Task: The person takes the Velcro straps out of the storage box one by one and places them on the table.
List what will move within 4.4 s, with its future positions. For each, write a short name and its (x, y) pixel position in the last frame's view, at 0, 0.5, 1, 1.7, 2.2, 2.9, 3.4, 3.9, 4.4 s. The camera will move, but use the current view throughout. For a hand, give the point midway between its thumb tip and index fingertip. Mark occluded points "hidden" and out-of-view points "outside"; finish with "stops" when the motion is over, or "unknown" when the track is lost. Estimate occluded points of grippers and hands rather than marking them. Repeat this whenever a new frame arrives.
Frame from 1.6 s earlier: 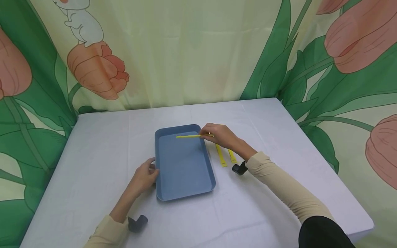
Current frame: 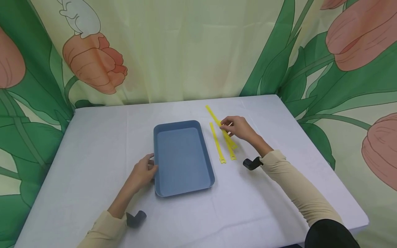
yellow Velcro strap: (221, 127) (224, 129) (227, 130) (231, 132) (236, 137) stops
right hand: (222, 128) (225, 128) (227, 129) (232, 132) (238, 136) (239, 137) stops

